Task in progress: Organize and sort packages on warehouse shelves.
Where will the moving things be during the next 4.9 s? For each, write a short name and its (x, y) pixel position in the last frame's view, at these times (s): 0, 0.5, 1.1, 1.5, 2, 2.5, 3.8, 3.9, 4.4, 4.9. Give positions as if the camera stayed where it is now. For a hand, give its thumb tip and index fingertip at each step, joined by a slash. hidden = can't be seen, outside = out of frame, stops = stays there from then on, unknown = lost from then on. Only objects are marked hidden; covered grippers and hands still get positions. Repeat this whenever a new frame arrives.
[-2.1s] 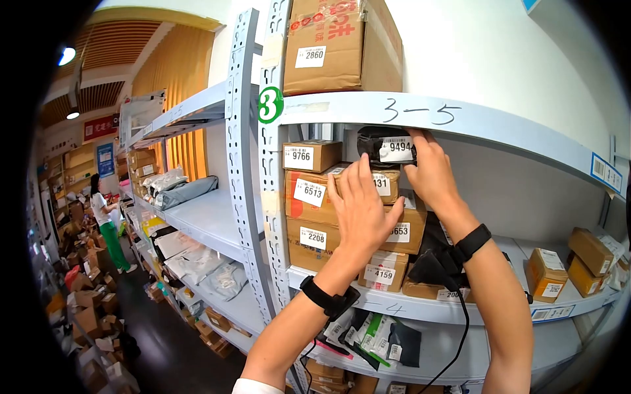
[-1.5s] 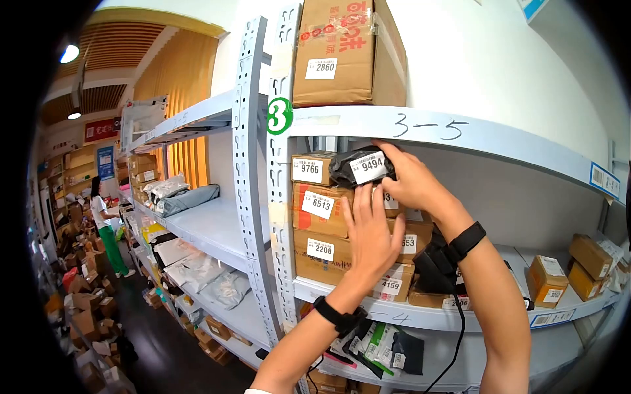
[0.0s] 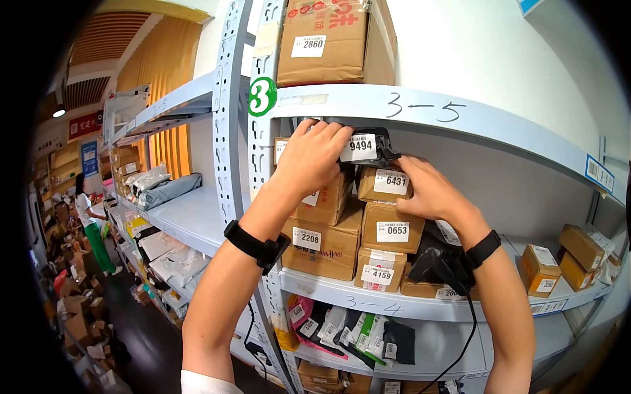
black plastic parcel labeled 9494: (363, 146) (363, 147) (360, 153) (362, 152) (364, 156) (366, 155) (351, 155) (348, 156) (371, 153) (381, 138)
small cardboard box labeled 6431: (385, 183) (392, 182) (396, 186) (397, 184) (404, 181) (404, 183) (397, 182) stops
flat black parcel labeled 0607: (512, 271) (512, 271) hidden hidden hidden hidden (497, 271) (494, 270) (514, 275) (417, 249)
left hand: (328, 152)/(347, 130) (329, 158)/(346, 128) (317, 159)/(344, 135) (328, 160)/(344, 132) (339, 168)/(355, 136) (341, 173)/(352, 137) (340, 176)/(353, 137) (338, 175)/(351, 137) (336, 166)/(347, 140) (346, 158)/(346, 137)
right hand: (393, 196)/(396, 157) (382, 180)/(409, 153) (391, 185)/(406, 164) (389, 180)/(408, 157) (397, 179)/(413, 158) (390, 187)/(407, 161) (495, 292)/(514, 277) (496, 292)/(513, 276) (523, 305)/(540, 278) (422, 324)/(450, 277)

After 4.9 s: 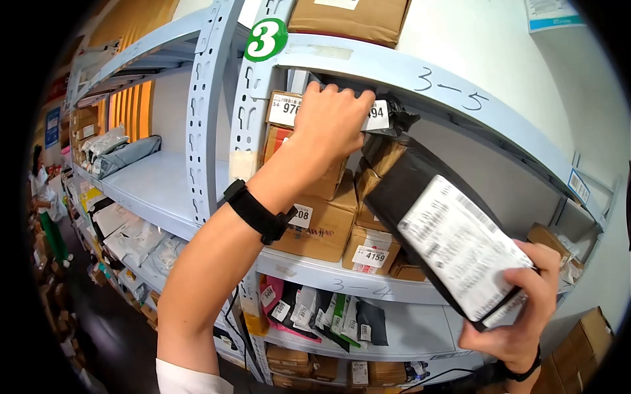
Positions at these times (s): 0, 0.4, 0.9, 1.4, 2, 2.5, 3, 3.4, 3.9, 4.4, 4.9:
black plastic parcel labeled 9494: (379, 113) (384, 115) (384, 117) (381, 119) (373, 125) (368, 126) (372, 124) stops
small cardboard box labeled 6431: (385, 153) (385, 153) (385, 153) (385, 153) (405, 165) (401, 163) (409, 160) stops
flat black parcel labeled 0607: (454, 236) (378, 201) (358, 183) (357, 180) (365, 180) stops
orange-ended cardboard box labeled 3262: (512, 262) (512, 262) (512, 262) (512, 262) (512, 262) (512, 262) (512, 262) (512, 262) (512, 262) (513, 258) (528, 276)
long cardboard box labeled 9805: (547, 239) (547, 239) (547, 239) (547, 239) (547, 239) (547, 239) (547, 239) (547, 239) (547, 239) (543, 247) (540, 254)
left hand: (353, 128)/(359, 105) (350, 125)/(357, 102) (349, 126)/(359, 101) (348, 128)/(358, 102) (343, 133)/(370, 102) (338, 141)/(368, 95) (331, 141)/(367, 107) (405, 308)/(408, 306) (523, 300)/(532, 283) (526, 274)/(528, 253) (534, 303)/(543, 284)
right hand: (454, 312)/(498, 265) (379, 250)/(377, 186) (350, 219)/(364, 145) (355, 210)/(366, 144) (403, 169)/(412, 144) (410, 176)/(424, 142) (433, 192)/(444, 163) (471, 309)/(471, 306) (559, 277)/(570, 267) (555, 264)/(571, 250) (551, 268)/(563, 245)

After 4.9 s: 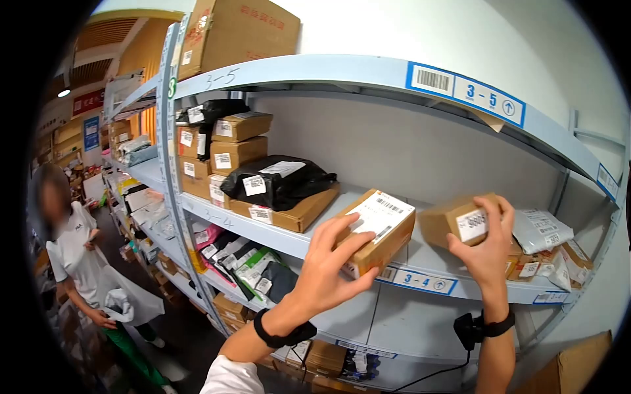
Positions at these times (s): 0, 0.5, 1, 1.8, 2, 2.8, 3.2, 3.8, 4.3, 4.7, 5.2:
orange-ended cardboard box labeled 3262: (373, 231) (316, 281) (317, 298) (298, 321) (289, 322) (310, 299) (361, 234) (352, 229) (364, 233) (359, 228) (359, 226)
long cardboard box labeled 9805: (459, 222) (406, 225) (390, 220) (306, 145) (282, 157) (277, 154) stops
yellow cardboard box labeled 9518: (521, 265) (521, 265) (521, 265) (521, 265) (521, 265) (521, 265) (521, 265) (493, 244) (495, 247) (490, 245) (487, 246)
left hand: (368, 273)/(365, 237) (308, 318)/(294, 287) (310, 328)/(296, 299) (295, 351)/(275, 324) (286, 347)/(267, 324) (306, 324)/(289, 296) (363, 263)/(355, 235) (376, 274)/(322, 216) (371, 277)/(332, 222) (364, 267)/(334, 219) (366, 263)/(336, 218)
right hand: (451, 234)/(474, 196) (400, 252)/(419, 209) (378, 237)/(401, 212) (286, 147)/(316, 135) (269, 147)/(295, 142) (338, 181)/(346, 182) (465, 265)/(472, 251) (481, 262)/(520, 243) (469, 255)/(505, 238) stops

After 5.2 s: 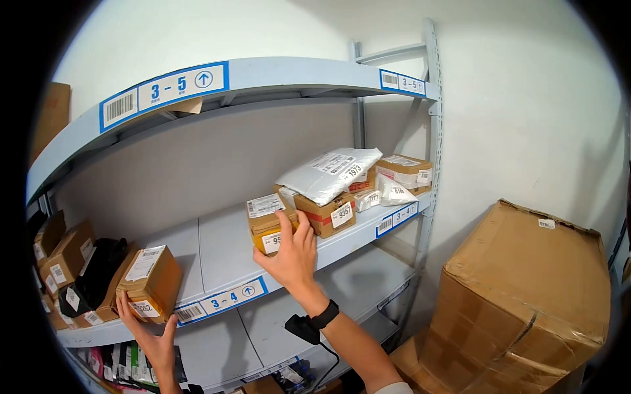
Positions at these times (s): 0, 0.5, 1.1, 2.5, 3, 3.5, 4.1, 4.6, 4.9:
orange-ended cardboard box labeled 3262: (149, 283) (148, 280) (150, 278) (162, 275) (163, 275) (170, 275) (129, 299) (147, 282) (144, 284)
yellow cardboard box labeled 9518: (270, 224) (233, 237) stops
white padded mailer labeled 1973: (328, 173) (328, 173) (325, 171) (271, 194) (271, 196) (272, 196) (228, 200) (272, 192) (272, 191)
left hand: (170, 314)/(120, 291) (168, 313)/(122, 290) (166, 312)/(121, 291) (177, 306)/(125, 285) (176, 306)/(125, 285) (180, 303)/(130, 281) (173, 313)/(126, 291) (179, 307)/(133, 283) (179, 308)/(130, 283)
right hand: (257, 246)/(278, 209) (297, 226)/(298, 211) (352, 174)/(345, 158) (287, 206)/(287, 190) (286, 205)/(286, 191) (287, 203)/(287, 193) (282, 207)/(279, 192) (293, 208)/(287, 189) (297, 207)/(290, 187)

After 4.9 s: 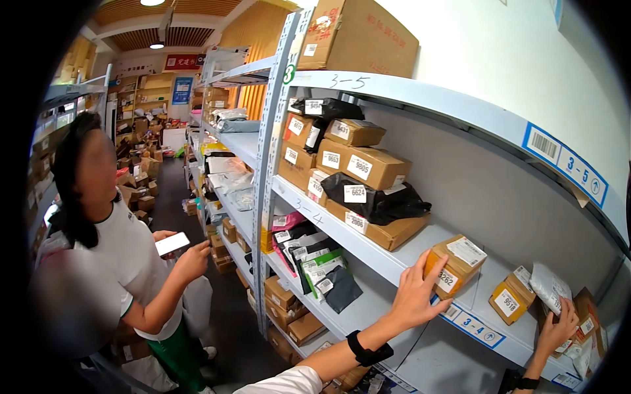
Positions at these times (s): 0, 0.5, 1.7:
left hand: (449, 299)/(442, 251) (438, 291)/(412, 243) (412, 270)/(408, 233)

